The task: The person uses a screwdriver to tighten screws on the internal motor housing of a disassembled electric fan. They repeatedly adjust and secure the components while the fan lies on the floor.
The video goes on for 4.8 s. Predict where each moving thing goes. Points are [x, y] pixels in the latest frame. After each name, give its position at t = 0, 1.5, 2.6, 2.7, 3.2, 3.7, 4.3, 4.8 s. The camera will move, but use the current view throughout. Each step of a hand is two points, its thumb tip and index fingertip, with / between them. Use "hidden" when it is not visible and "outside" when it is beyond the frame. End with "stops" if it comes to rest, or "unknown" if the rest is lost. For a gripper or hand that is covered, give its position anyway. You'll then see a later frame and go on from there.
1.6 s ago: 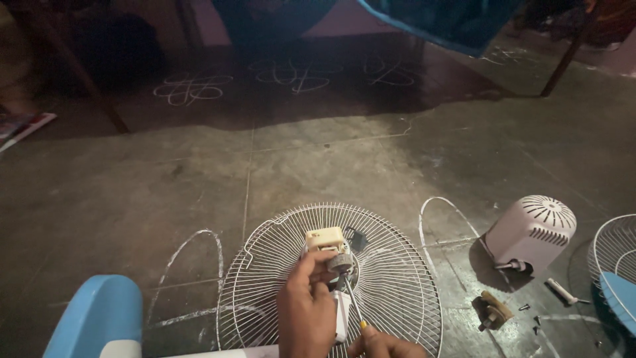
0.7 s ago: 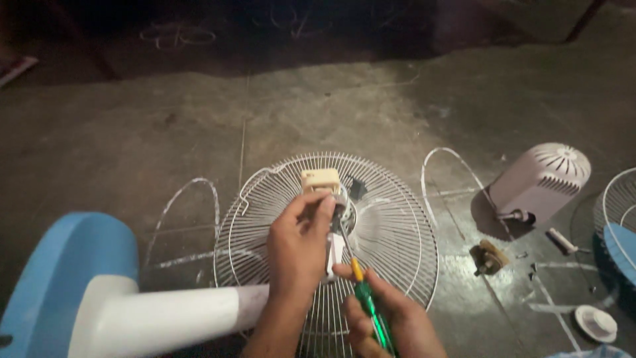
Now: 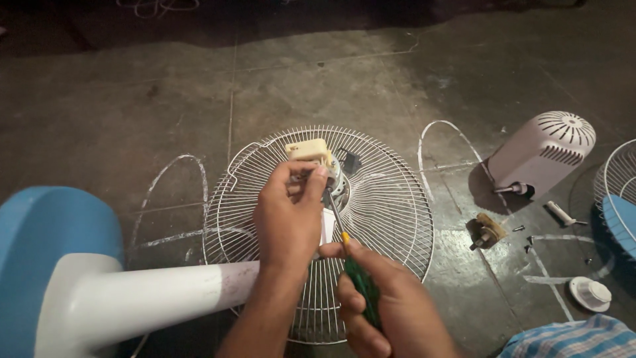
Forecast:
left hand: [321, 171]/[315, 169] [335, 178]/[319, 167] [330, 186]/[315, 170] [330, 186]/[315, 168] [324, 170]/[319, 173] [326, 171]/[317, 174] stops
right hand: [358, 243]/[326, 253] [363, 248]/[352, 250] [346, 249]/[349, 237] [357, 248]/[350, 238] [363, 249]/[333, 244] [348, 248]/[344, 238] [364, 245]/[339, 228] [350, 255]/[347, 229]

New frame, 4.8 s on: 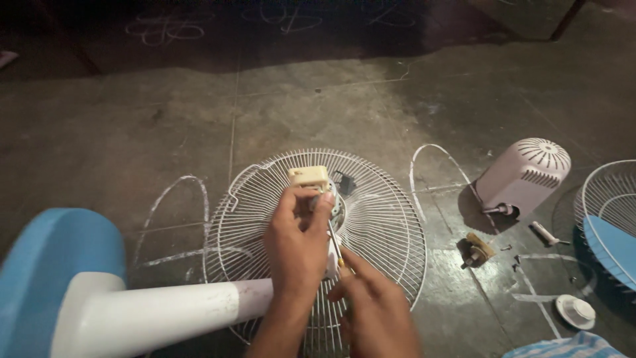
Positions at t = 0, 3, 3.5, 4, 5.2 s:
left hand: [328, 197]/[317, 197] [326, 202]/[324, 195] [327, 201]/[324, 197] [317, 196]/[323, 189] [325, 193]/[311, 183]

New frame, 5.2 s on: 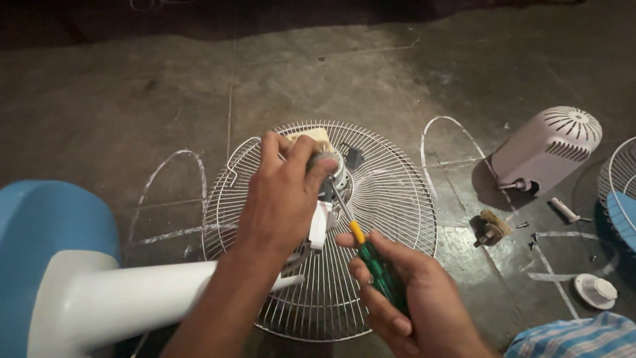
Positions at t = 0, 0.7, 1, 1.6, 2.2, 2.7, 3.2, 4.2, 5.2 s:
screwdriver with green and yellow handle: [360, 237] [355, 226] [354, 221] [360, 236] [365, 228] [362, 232] [361, 221] [359, 211] [362, 218]
left hand: [334, 163]/[318, 152] [334, 155]/[317, 154] [335, 154]/[319, 156] [340, 157]/[324, 161] [344, 160]/[326, 167] [336, 159]/[322, 148] [334, 161]/[323, 148] [337, 164]/[324, 150] [344, 162]/[329, 157]
right hand: [380, 231]/[343, 242] [366, 226]/[346, 239] [348, 240]/[354, 223] [378, 235]/[342, 228] [358, 245]/[366, 219] [380, 233]/[348, 232] [358, 246]/[363, 222] [362, 250]/[365, 217] [359, 250]/[362, 212]

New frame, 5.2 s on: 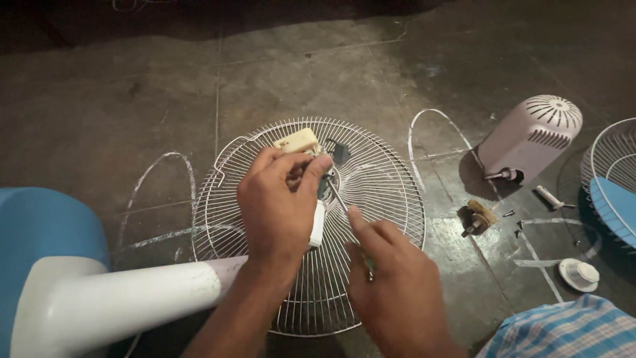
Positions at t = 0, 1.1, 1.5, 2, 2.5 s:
screwdriver with green and yellow handle: [349, 214] [350, 232] [350, 228] stops
left hand: [328, 159]/[313, 155] [343, 185]/[311, 158] [313, 160]/[302, 148] [315, 162]/[301, 151] [318, 160]/[304, 154]
right hand: [347, 246]/[348, 208] [376, 231]/[344, 252] [373, 229]/[343, 250] [354, 232]/[360, 234] [367, 229]/[354, 245]

